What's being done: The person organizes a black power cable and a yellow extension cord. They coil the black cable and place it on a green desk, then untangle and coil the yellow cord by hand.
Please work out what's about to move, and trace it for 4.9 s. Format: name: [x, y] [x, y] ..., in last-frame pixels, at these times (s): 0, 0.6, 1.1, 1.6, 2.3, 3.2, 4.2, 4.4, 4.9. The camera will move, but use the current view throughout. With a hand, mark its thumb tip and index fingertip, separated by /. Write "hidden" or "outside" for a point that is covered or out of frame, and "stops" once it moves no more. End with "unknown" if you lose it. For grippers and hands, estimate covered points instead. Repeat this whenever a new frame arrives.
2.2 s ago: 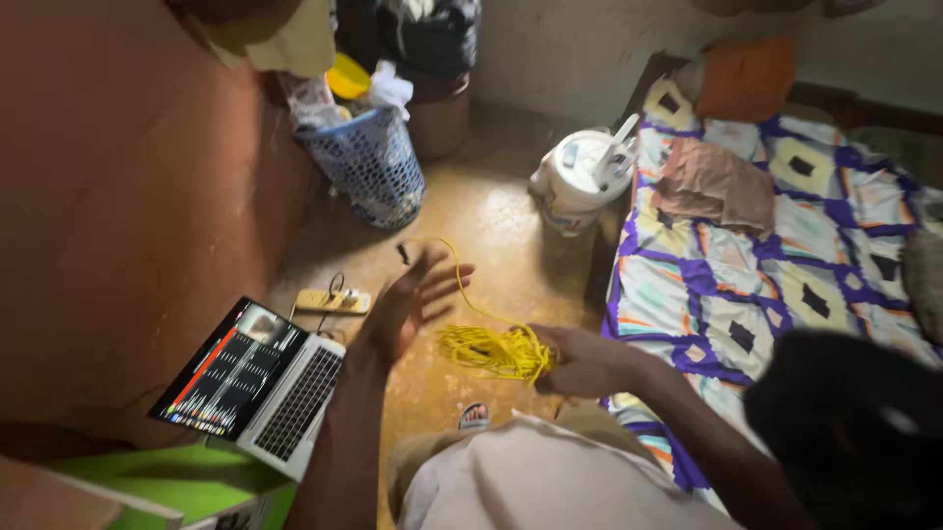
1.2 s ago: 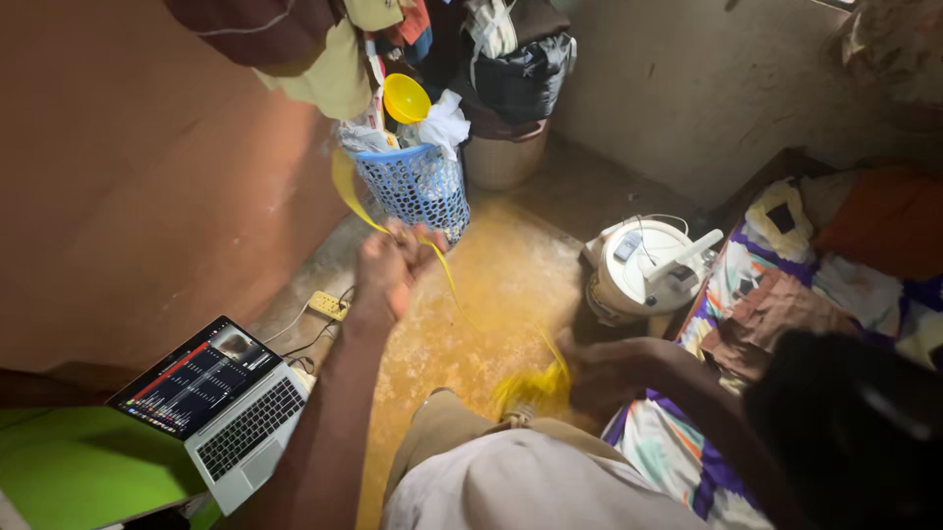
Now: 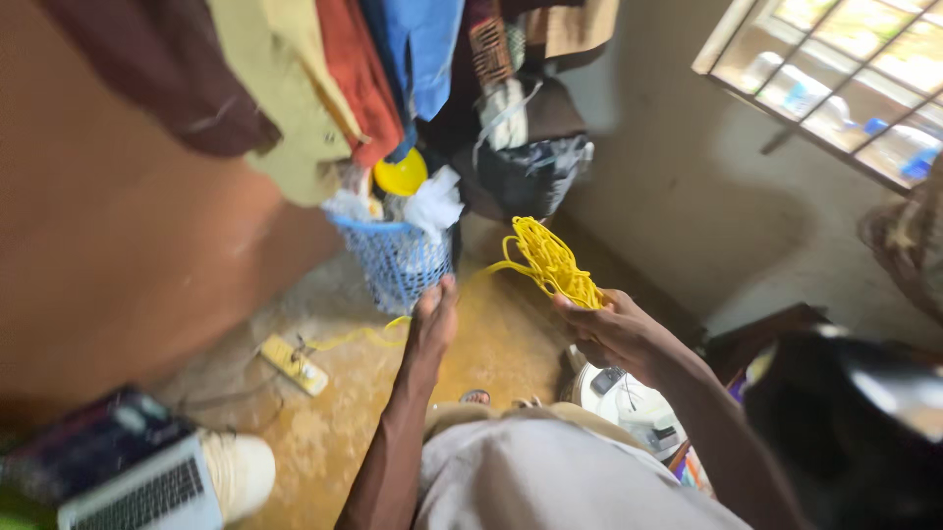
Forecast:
yellow cord: [556, 265] [551, 298] [553, 354] [456, 462] [388, 438] [489, 297] [378, 403] [363, 311] [310, 480]
left hand: [453, 292]/[448, 297] [488, 428]/[501, 446] outside outside [348, 502]/[367, 488] outside [406, 480]/[426, 463] outside outside
right hand: [561, 308]/[576, 328] [544, 331]/[527, 325] [508, 335]/[511, 331] [450, 450]/[439, 442] [433, 510]/[434, 511] [486, 298]/[511, 313] [425, 458]/[407, 447] [390, 373]/[386, 360] outside/[385, 494]

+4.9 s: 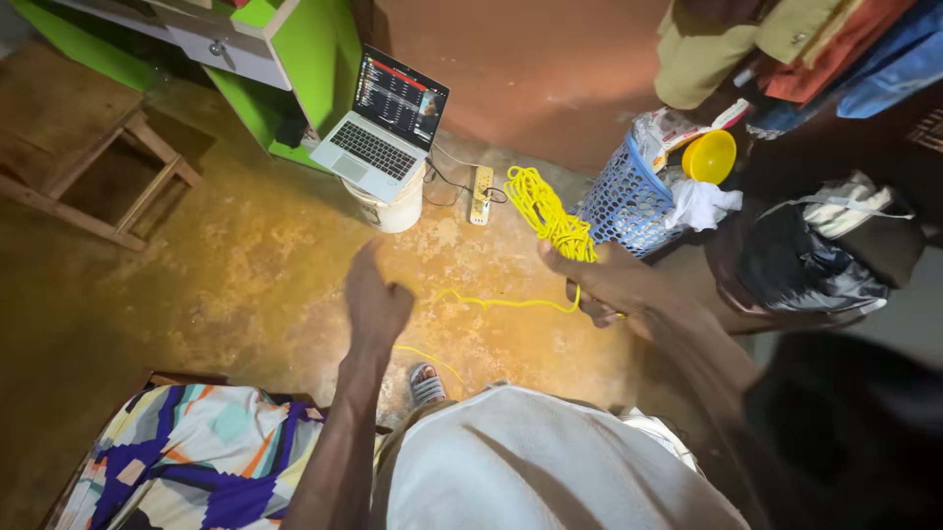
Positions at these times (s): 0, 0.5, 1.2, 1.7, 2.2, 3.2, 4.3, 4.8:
yellow cord: [557, 221] [456, 197] [456, 19] [366, 85] [332, 68] [427, 193] [457, 212] [417, 214]
left hand: [406, 273]/[387, 238] [399, 165]/[389, 194] [305, 180]/[294, 215] [358, 120]/[360, 122] [296, 104]/[304, 120] [273, 146]/[270, 177] [275, 168]/[294, 180] [352, 201]/[356, 224]
right hand: [550, 245]/[569, 279] [476, 192]/[510, 220] [478, 69]/[491, 96] [384, 95]/[400, 130] [336, 59]/[343, 106] [428, 216]/[444, 184] [494, 245]/[489, 210] [453, 269]/[468, 259]

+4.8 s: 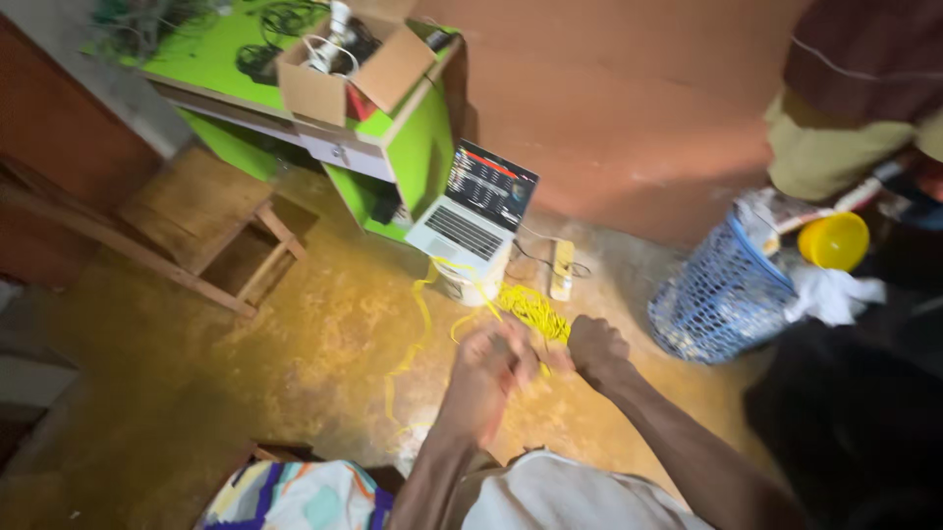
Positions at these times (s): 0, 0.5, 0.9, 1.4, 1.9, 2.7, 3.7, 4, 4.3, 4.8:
yellow cord: [536, 314] [473, 270] [472, 255] [534, 307] [607, 394] [626, 260] [321, 281] [263, 255] [219, 247] [44, 38]
left hand: [501, 330]/[507, 354] [334, 296]/[335, 298] [431, 242]/[453, 242] [482, 327]/[493, 328] [476, 318]/[486, 319] [244, 386]/[248, 390] [267, 279]/[264, 266] [163, 250]/[153, 252] [48, 216]/[40, 208] outside
right hand: [564, 355]/[577, 342] [477, 302]/[489, 308] [472, 293]/[493, 284] [545, 332]/[544, 336] [658, 414]/[652, 417] [668, 280]/[614, 297] [343, 295]/[371, 298] [304, 259]/[322, 255] [272, 238]/[271, 230] [102, 102]/[127, 104]

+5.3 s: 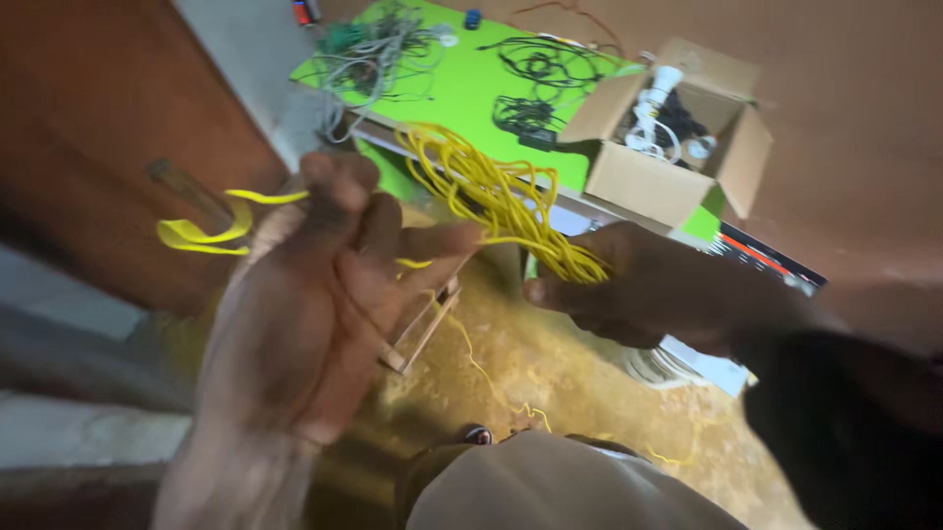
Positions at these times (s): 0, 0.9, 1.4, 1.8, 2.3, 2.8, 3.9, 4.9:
yellow cord: [498, 203] [928, 350] outside outside outside outside outside outside
left hand: [340, 183]/[346, 195] [434, 213]/[479, 216] [752, 356]/[783, 362] outside [790, 381]/[779, 358] [776, 315]/[747, 345] [934, 308]/[889, 321] outside
right hand: [537, 294]/[557, 296] [807, 349]/[785, 324] outside outside outside outside outside outside

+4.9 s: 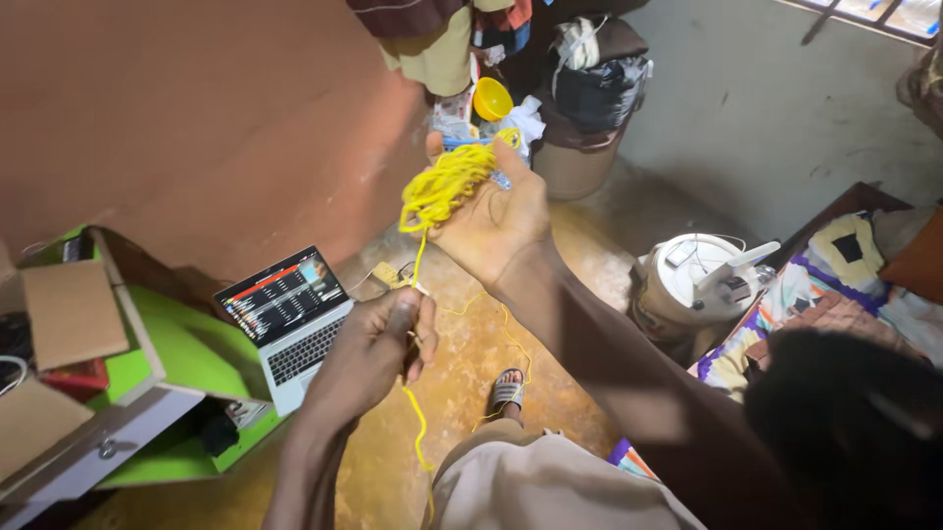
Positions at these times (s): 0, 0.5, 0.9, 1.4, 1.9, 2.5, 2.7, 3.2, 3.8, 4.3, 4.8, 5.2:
yellow cord: [454, 180] [517, 108] [547, 111] [573, 25] [600, 19] [586, 83] [602, 103] [570, 138] [492, 139] [416, 283] [492, 229] [562, 222]
left hand: [411, 293]/[424, 334] [489, 231]/[484, 277] [536, 161]/[546, 184] [564, 89]/[576, 126] [601, 68]/[607, 104] [566, 34]/[557, 53] [526, 38]/[563, 78] [462, 119]/[498, 157] [405, 212]/[452, 215] [329, 365]/[347, 349] [413, 281]/[443, 287] [468, 196]/[511, 224]
right hand: [498, 143]/[453, 142] [531, 93]/[526, 84] [531, 83]/[530, 94] [599, 48]/[548, 26] [615, 42]/[581, 52] [626, 124]/[603, 106] [642, 125]/[618, 130] [628, 119]/[608, 128] [604, 131]/[589, 156] [645, 92]/[623, 96] [609, 163]/[596, 180] [614, 155]/[625, 171]

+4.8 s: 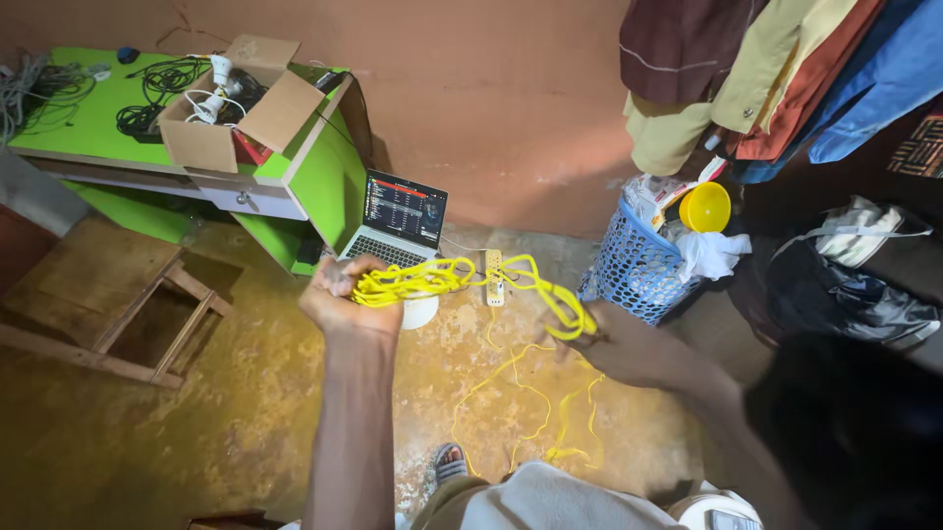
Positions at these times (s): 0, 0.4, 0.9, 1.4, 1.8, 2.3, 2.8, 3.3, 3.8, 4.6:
yellow cord: [401, 283] [410, 330] [438, 307] [453, 308] [448, 302] [485, 346] [502, 324] [421, 341] [322, 317] [531, 224]
left hand: [324, 260]/[324, 283] [351, 240]/[357, 289] [486, 287]/[486, 291] [499, 285]/[502, 279] [507, 294]/[507, 287] [541, 321]/[524, 338] [525, 334]/[519, 300] [356, 260]/[357, 258] [199, 237]/[229, 280] [492, 197]/[537, 236]
right hand: [558, 334]/[544, 335] [545, 331]/[550, 355] [547, 323]/[538, 323] [563, 316]/[553, 316] [566, 320]/[555, 322] [588, 281]/[575, 283] [581, 307]/[573, 300] [626, 282]/[614, 281] [639, 320]/[624, 302] [536, 258]/[514, 287]

